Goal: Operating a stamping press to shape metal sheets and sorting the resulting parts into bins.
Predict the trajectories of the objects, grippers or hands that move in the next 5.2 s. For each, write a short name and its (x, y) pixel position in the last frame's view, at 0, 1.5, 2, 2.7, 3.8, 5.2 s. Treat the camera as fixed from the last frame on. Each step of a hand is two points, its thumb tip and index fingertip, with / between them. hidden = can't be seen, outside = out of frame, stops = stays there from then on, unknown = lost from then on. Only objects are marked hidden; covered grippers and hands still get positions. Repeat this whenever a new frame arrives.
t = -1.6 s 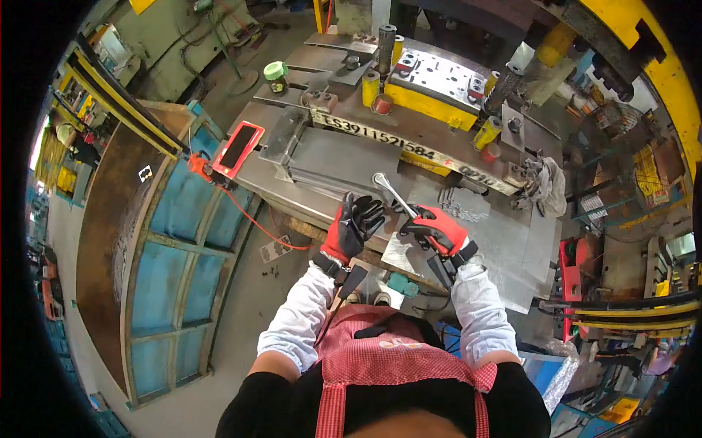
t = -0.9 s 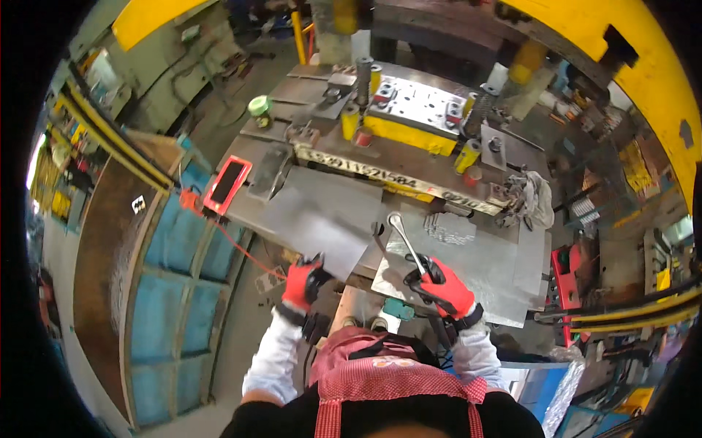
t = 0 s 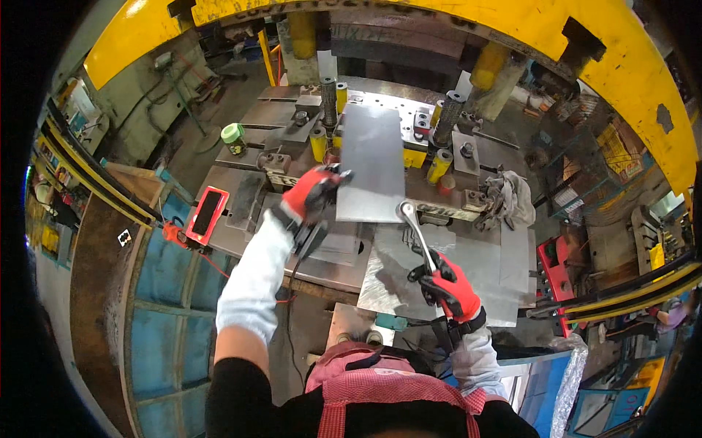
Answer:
metal magnetic pickup wand: (421, 240) (486, 284) (489, 283) (487, 282) (441, 196) (466, 284)
rectangular steel sheet: (372, 164) (379, 147) (380, 148) hidden (378, 147) (386, 130)
left hand: (336, 183)/(343, 179) (357, 167)/(372, 172) (358, 166)/(373, 169) (357, 167)/(375, 168) (357, 169)/(372, 169) (359, 151)/(376, 152)
right hand: (429, 279)/(420, 254) (478, 285)/(472, 289) (477, 285)/(475, 284) (478, 285)/(476, 286) (438, 228)/(443, 204) (456, 305)/(460, 288)

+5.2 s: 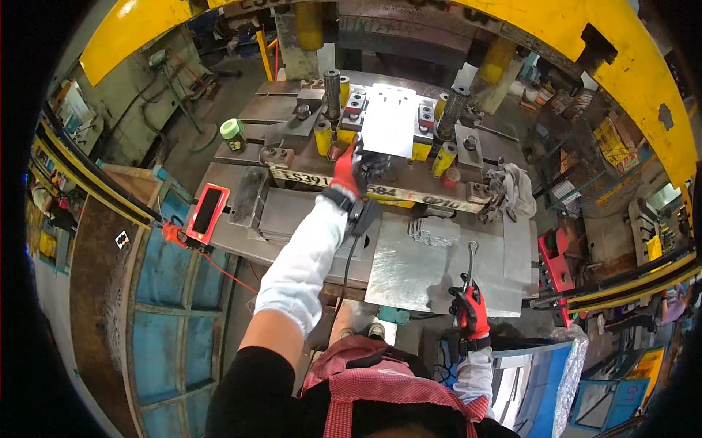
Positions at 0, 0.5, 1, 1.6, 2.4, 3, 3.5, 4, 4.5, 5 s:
metal magnetic pickup wand: (469, 274) (374, 297) (491, 279) (493, 275) (491, 274) (494, 275) (432, 153) (464, 196) (454, 255) (410, 224)
rectangular steel sheet: (389, 122) (373, 134) (373, 134) (373, 134) (373, 134) (373, 134) (373, 134) (389, 128) (349, 216) (404, 219)
small stamped steel piece: hidden hidden hidden hidden hidden hidden hidden (434, 154) (435, 229) hidden
left hand: (358, 144)/(374, 144) (358, 269)/(373, 273) (303, 287)/(300, 260) (302, 283)/(300, 261) (298, 282)/(299, 257) (299, 283)/(298, 258) (347, 225)/(349, 228) (368, 161)/(372, 160) (318, 179)/(321, 172) (326, 160)/(347, 167)
right hand: (461, 295)/(464, 278) (395, 327)/(392, 312) (477, 286)/(478, 282) (479, 285)/(477, 279) (478, 285)/(477, 280) (480, 285)/(475, 283) (436, 187)/(434, 179) (466, 236)/(461, 225) (455, 288)/(456, 264) (435, 258)/(427, 241)

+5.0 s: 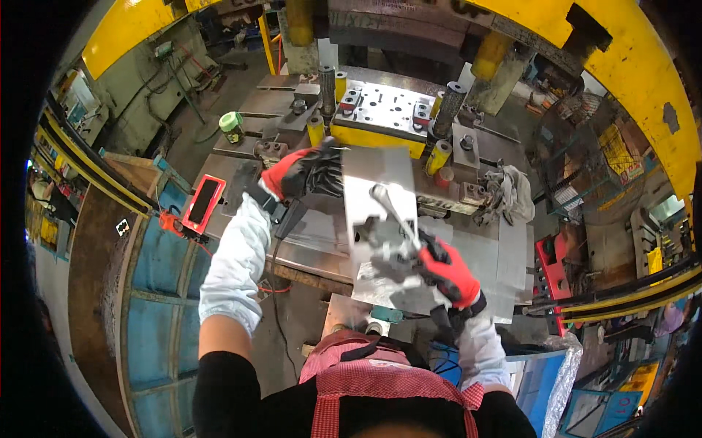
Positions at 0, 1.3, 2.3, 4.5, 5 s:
metal magnetic pickup wand: (401, 223) (494, 285) (493, 284) (454, 258) (418, 239)
rectangular steel sheet: (382, 217) (367, 136) (376, 138) (88, 281) (97, 306)
left hand: (321, 155)/(342, 163) (361, 161)/(381, 167) (362, 159)/(385, 164) (112, 309)/(103, 299) (253, 280)/(258, 278)
right hand: (424, 259)/(418, 241) (470, 293)/(473, 293) (469, 293)/(474, 294) (461, 289)/(461, 268) (426, 272)/(426, 248)

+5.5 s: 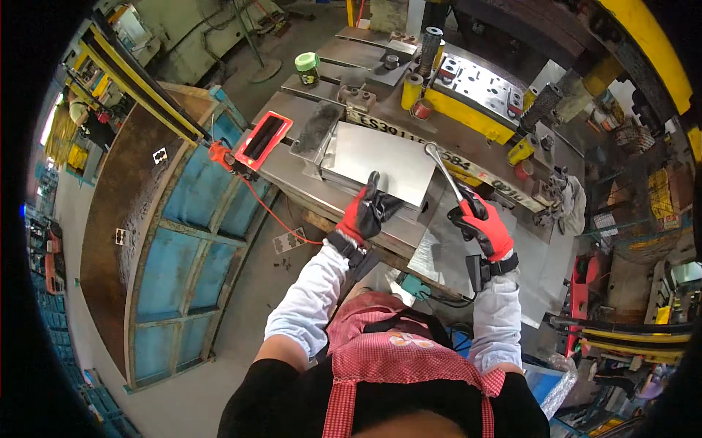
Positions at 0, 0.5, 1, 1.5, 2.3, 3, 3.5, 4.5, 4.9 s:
metal magnetic pickup wand: (449, 178) (482, 246) (508, 188) (527, 209) (527, 274) (525, 271) (526, 270) (524, 137) (505, 251)
rectangular steel sheet: (382, 163) (426, 161) (490, 111) (474, 110) (479, 111) (474, 111) (481, 108) (474, 116) (481, 95)
small stamped steel piece: hidden hidden hidden hidden hidden hidden hidden (509, 92) (497, 212)
left hand: (364, 185)/(385, 180) (403, 187)/(411, 176) (458, 108)/(468, 114) (449, 129)/(455, 135) (453, 127)/(463, 133) (445, 127)/(454, 124) (449, 123)/(461, 129) (445, 135)/(450, 137) (453, 107)/(462, 113)
right hand: (463, 219)/(458, 200) (491, 299)/(491, 264) (509, 231)/(506, 212) (513, 238)/(513, 229) (508, 282)/(523, 279) (504, 281)/(519, 275) (507, 279)/(520, 275) (513, 173)/(519, 156) (496, 275)/(496, 268)

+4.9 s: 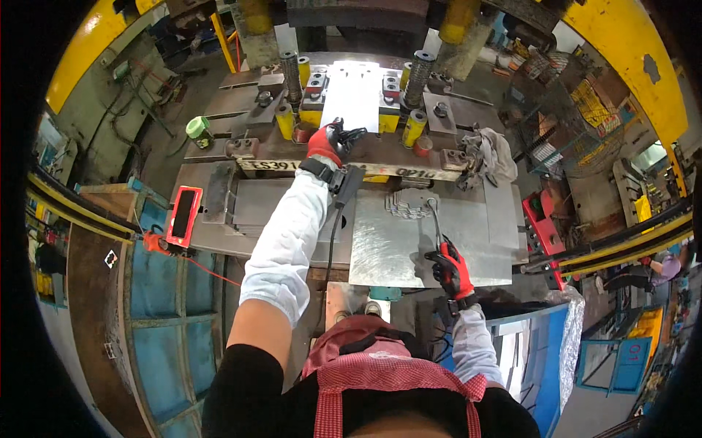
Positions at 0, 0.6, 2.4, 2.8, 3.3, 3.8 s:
metal magnetic pickup wand: (439, 232) (474, 254) (476, 254) (478, 254) (394, 116) (451, 180)
small stamped steel piece: hidden hidden hidden hidden (346, 66) (430, 142)
left hand: (337, 118)/(348, 120) (274, 253)/(267, 242) (277, 266)/(271, 247) (280, 268)/(272, 246) (323, 213)/(325, 210) (350, 119)/(359, 119)
right hand: (440, 258)/(437, 251) (465, 265)/(464, 263) (462, 266)/(465, 261) (462, 267)/(468, 258) (403, 149)/(398, 138) (446, 220)/(446, 196)

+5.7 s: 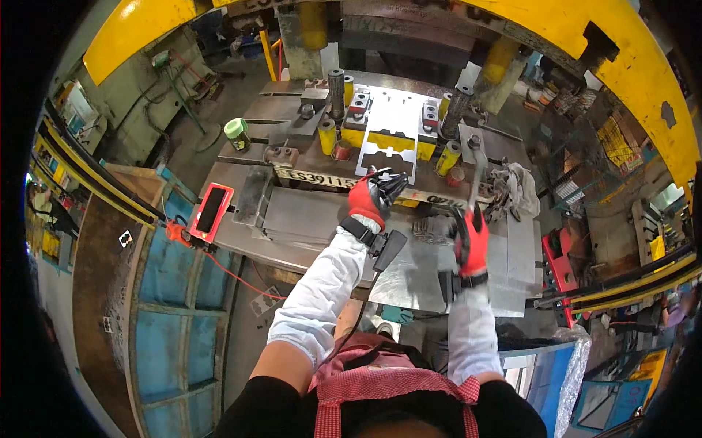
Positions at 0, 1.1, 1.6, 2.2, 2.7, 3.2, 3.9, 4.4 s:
metal magnetic pickup wand: (476, 183) (501, 273) (496, 272) (498, 274) (494, 234) (417, 150) (474, 259) (493, 257)
rectangular steel sheet: (392, 136) (401, 136) (401, 137) (402, 139) (399, 137) (365, 174) hidden hidden
small stamped steel piece: hidden hidden hidden hidden hidden (383, 120) (448, 227) hidden
left hand: (389, 179)/(398, 175) (379, 163)/(398, 165) (393, 180)/(398, 171) (372, 164)/(393, 165) (380, 164)/(396, 166) (352, 234)/(353, 221) (111, 295)/(113, 292) (237, 294)/(241, 286)
right hand: (467, 215)/(465, 205) (486, 283)/(482, 285) (488, 281)/(483, 284) (486, 281)/(481, 284) (480, 255)/(484, 243) (434, 185)/(426, 175) (478, 282)/(473, 276) (485, 279)/(480, 269)

